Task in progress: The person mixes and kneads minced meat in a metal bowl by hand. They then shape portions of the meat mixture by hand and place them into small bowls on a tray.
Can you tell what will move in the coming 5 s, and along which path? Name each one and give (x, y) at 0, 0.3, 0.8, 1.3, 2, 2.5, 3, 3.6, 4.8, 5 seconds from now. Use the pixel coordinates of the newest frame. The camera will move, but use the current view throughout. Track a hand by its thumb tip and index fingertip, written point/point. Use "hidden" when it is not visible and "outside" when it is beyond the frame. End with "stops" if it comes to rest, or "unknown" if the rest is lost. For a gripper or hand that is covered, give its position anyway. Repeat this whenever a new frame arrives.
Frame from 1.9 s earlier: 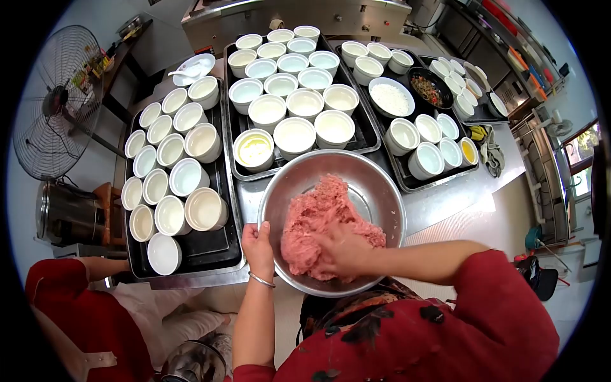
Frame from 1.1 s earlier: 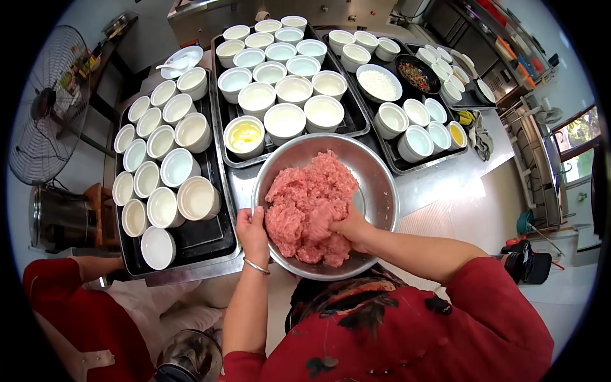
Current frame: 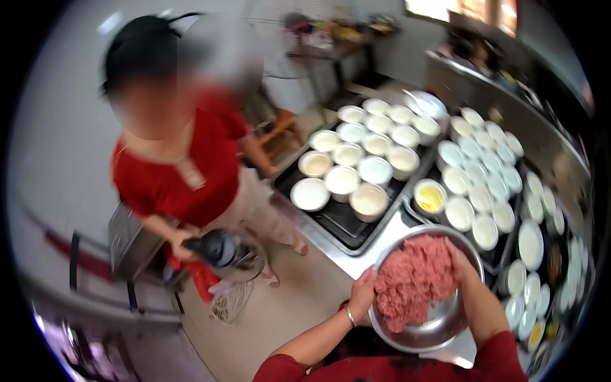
large metal mixing bowl: (426, 288) (420, 285) (421, 292) (415, 281) (426, 290) (425, 293) (422, 293) (424, 285) stops
pink minced meat mixture: (416, 282) (398, 295) (409, 296) (411, 280) (418, 294) (414, 299) (415, 294) (418, 310) (416, 302) (421, 293)
left hand: (374, 272)/(378, 267) (374, 256)/(380, 257) (372, 279)/(373, 277) (365, 285)/(366, 277) (371, 260)/(376, 255) outside (355, 324)/(362, 320) (370, 293)/(372, 286) (366, 273)/(369, 268) (366, 271)/(368, 265)
right hand: (447, 240)/(432, 247) (415, 304)/(409, 287) (424, 299)/(420, 291) (402, 234)/(398, 243) (429, 299)/(419, 274) (430, 275)/(419, 264) (397, 259)/(399, 258) (390, 309)/(386, 301) (372, 313)/(378, 302) (411, 331)/(400, 321)

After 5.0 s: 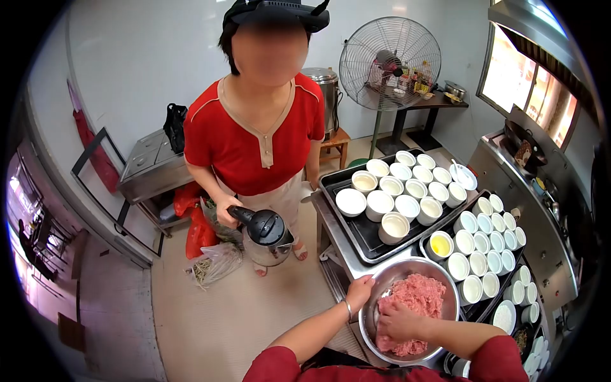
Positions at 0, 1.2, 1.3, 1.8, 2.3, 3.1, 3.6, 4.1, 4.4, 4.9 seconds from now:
pink minced meat mixture: (411, 311) (404, 324) (403, 325) (407, 310) (415, 310) (418, 301) (418, 308) (413, 316) (408, 313) (402, 312)
right hand: (392, 341)/(385, 331) (395, 305)/(393, 306) (407, 326)/(402, 318) (409, 325)/(410, 319) (374, 330)/(376, 327) (386, 316)/(388, 313) (400, 311)/(403, 292) (430, 292)/(427, 288) (408, 304)/(421, 292) (416, 351)/(427, 309)

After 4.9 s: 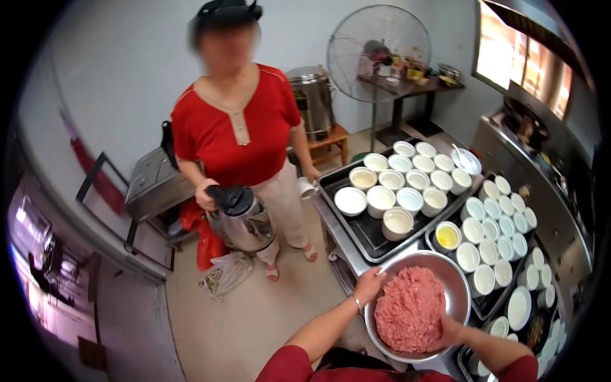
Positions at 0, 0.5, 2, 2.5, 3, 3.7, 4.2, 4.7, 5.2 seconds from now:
pink minced meat mixture: (411, 309) (406, 306) (406, 306) (403, 306) (410, 307) (422, 305) (423, 298) (417, 298) (416, 307)
left hand: (384, 273)/(383, 269) (384, 274)/(385, 271) (384, 272)/(387, 271) (372, 285)/(377, 282) (377, 274)/(381, 272) (382, 270)/(383, 267) stops
right hand: (427, 349)/(437, 305) (404, 314)/(417, 292) (408, 319)/(412, 311) (393, 267)/(390, 274) (401, 332)/(394, 319) (399, 344)/(399, 336) (420, 329)/(411, 317) (438, 261)/(428, 264) (414, 300)/(417, 289)

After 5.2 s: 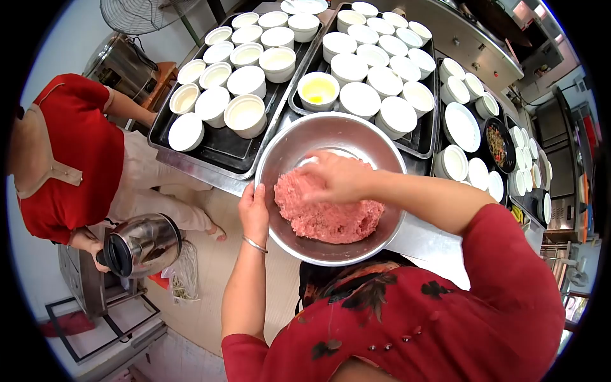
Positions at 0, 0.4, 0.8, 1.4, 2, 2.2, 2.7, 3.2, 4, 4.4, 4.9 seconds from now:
pink minced meat mixture: (329, 203) (323, 190) (325, 191) (338, 193) (333, 191) (328, 202) (323, 195) (327, 201) (340, 193) (333, 203) (319, 193)
left hand: (261, 185)/(265, 179) (261, 184)/(265, 178) (257, 201)/(264, 193) (255, 198)/(260, 190) (256, 194)/(261, 186) (255, 193)/(259, 185) (254, 190)/(261, 184) (255, 202)/(261, 194) (256, 198)/(263, 193) (255, 197)/(258, 191) (253, 189)/(252, 185)
right hand: (320, 198)/(315, 180) (339, 226)/(320, 212) (293, 144)/(300, 146) (361, 226)/(344, 224) (329, 137)/(326, 147) (294, 176)/(297, 182) (351, 219)/(326, 205) (274, 210)/(281, 210) (367, 158)/(364, 148) (334, 216)/(320, 196) (365, 215)/(343, 183)

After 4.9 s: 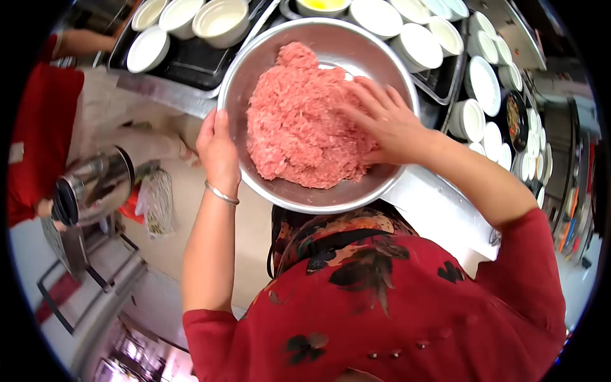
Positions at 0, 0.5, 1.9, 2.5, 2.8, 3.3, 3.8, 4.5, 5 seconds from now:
pink minced meat mixture: (308, 119) (296, 123) (320, 122) (323, 113) (326, 110) (321, 108) (321, 106) (320, 112) (310, 117)
left hand: (220, 111)/(221, 106) (222, 107)/(228, 100) (228, 103)/(227, 96) (231, 102)/(230, 110) (232, 103)/(230, 112) (239, 87)/(239, 85) stops
right hand: (364, 155)/(342, 111) (345, 59)/(335, 50) (336, 166)/(324, 138) (298, 144)/(291, 127) (312, 129)/(309, 104) (324, 120)/(351, 107) (305, 126)/(307, 118) (373, 71)/(369, 66) (292, 157)/(288, 136)

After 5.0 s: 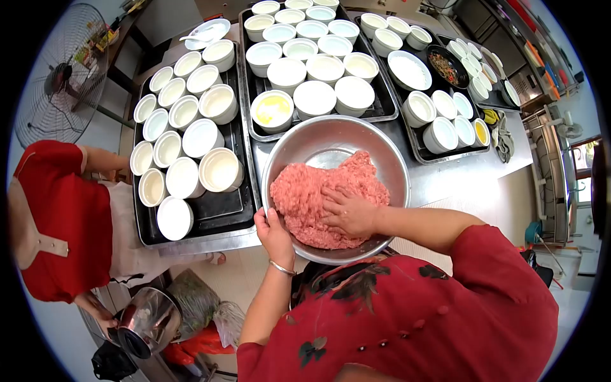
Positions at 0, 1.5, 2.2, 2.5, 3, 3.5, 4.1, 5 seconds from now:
pink minced meat mixture: (327, 200) (339, 197) (340, 199) (330, 197) (317, 193) (319, 195) (316, 187) (328, 176)
right hand: (336, 231)/(323, 221) (306, 150)/(306, 151) (338, 163)/(331, 151) (347, 172)/(350, 160) (335, 195)/(338, 198) (353, 196)/(351, 190) (346, 230)/(335, 228) (321, 223)/(318, 213)

